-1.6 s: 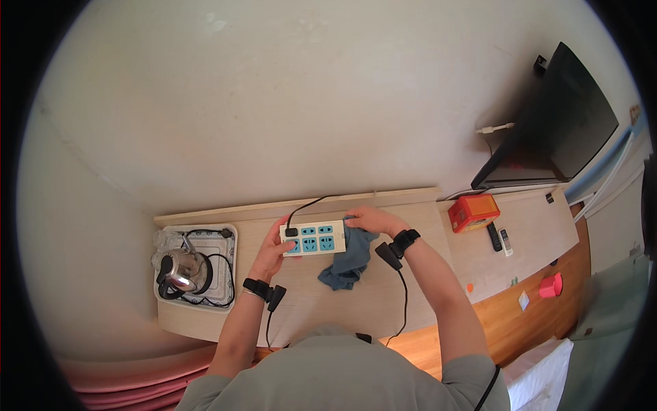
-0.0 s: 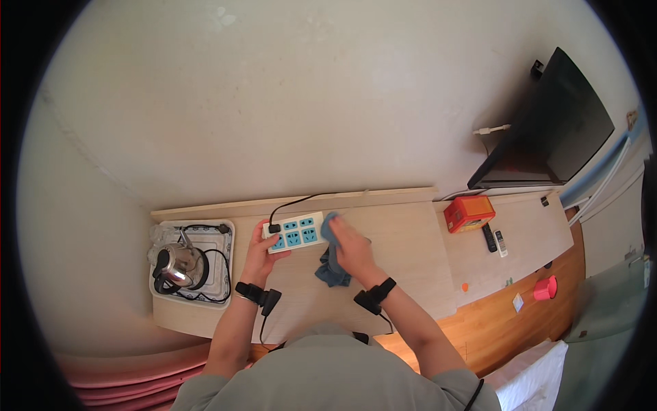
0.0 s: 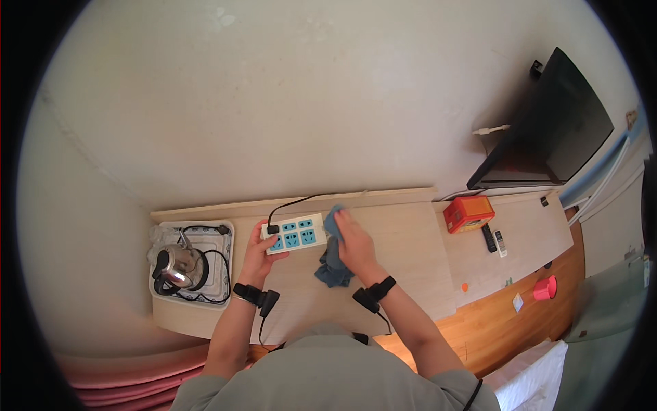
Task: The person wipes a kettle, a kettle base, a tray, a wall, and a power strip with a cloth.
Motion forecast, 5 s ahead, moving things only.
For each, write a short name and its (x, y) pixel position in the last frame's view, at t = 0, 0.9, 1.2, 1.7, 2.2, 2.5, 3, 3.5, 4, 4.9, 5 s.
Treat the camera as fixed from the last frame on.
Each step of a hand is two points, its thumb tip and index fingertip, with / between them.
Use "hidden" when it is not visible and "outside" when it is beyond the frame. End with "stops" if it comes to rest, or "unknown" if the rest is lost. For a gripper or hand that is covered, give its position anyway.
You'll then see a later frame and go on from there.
white power strip with blue sockets: (294, 233) (222, 232) (227, 227) (290, 227) (283, 225) (294, 216) (295, 214) (284, 225) (297, 237) (273, 231) (265, 227)
blue cloth: (334, 254) (381, 227) (388, 226) (322, 236) (322, 238) (307, 247) (309, 247) (336, 244) (324, 247) (367, 251) (364, 251)
left hand: (275, 236)/(269, 220) (199, 236)/(192, 217) (208, 235)/(199, 222) (264, 228)/(262, 222) (261, 229)/(259, 224) (270, 227)/(266, 222) (270, 226)/(267, 221) (260, 233)/(261, 226) (278, 245)/(274, 234) (246, 238)/(246, 229) (241, 234)/(242, 226)
right hand: (340, 239)/(331, 218) (409, 190)/(405, 180) (421, 193)/(424, 181) (314, 220)/(320, 204) (327, 226)/(320, 213) (302, 249)/(291, 238) (305, 245)/(293, 235) (346, 220)/(345, 211) (324, 226)/(318, 217) (367, 248)/(383, 229) (350, 253)/(365, 236)

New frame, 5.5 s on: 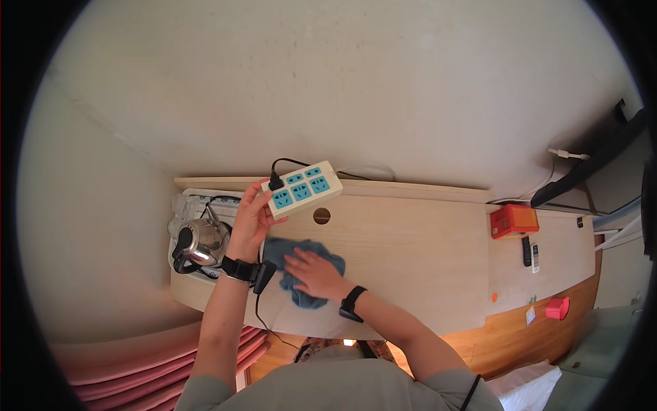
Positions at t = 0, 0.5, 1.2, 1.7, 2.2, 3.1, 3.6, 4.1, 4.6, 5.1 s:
white power strip with blue sockets: (302, 188) (297, 194) (300, 206) (306, 209) stops
blue cloth: (305, 270) (332, 225) (470, 230) (477, 220) (455, 219) (297, 306) (452, 306) (501, 329) (467, 363) (372, 350)
light wooden pull-out keyboard shelf: hidden hidden hidden hidden hidden (324, 290) (324, 290) (324, 290) (320, 286) (313, 306)
left hand: (268, 191)/(270, 181) (262, 197)/(262, 185) (273, 206)/(271, 197) (275, 235)/(262, 220) (265, 327)/(252, 310) (252, 355)/(247, 339) (302, 354)/(296, 338) (326, 317)/(326, 313) (339, 299)/(341, 296) (338, 342)/(339, 336)
right hand: (298, 285)/(289, 265) (327, 223)/(321, 209) (465, 224)/(472, 216) (476, 219)/(483, 214) (450, 220)/(457, 205) (298, 326)/(284, 315) (448, 321)/(442, 315) (507, 332)/(507, 320) (481, 359)/(474, 347) (381, 368)/(373, 349)

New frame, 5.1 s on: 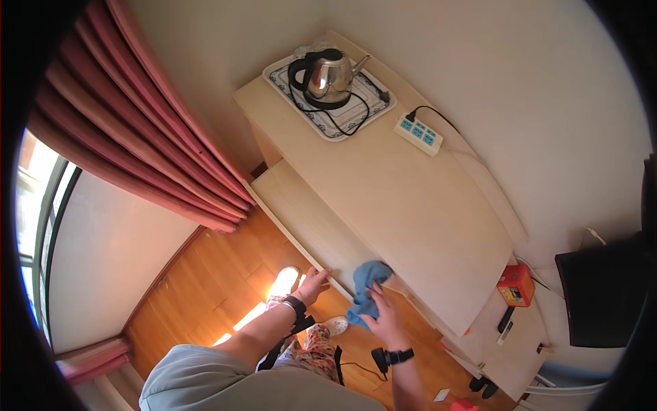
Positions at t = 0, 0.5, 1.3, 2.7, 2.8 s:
blue cloth: (368, 290) (310, 227) (351, 244) (469, 319) (467, 315)
light wooden pull-out keyboard shelf: (313, 228) (318, 232) (303, 230) (398, 282) (398, 282)
left hand: (327, 266)/(326, 265) (293, 243)/(309, 246) (283, 239)/(299, 248) (412, 297)/(419, 284) (420, 302)/(429, 289)
right hand: (361, 315)/(371, 289) (300, 255)/(299, 229) (360, 233)/(363, 230) (447, 330)/(461, 318) (441, 326)/(454, 312)

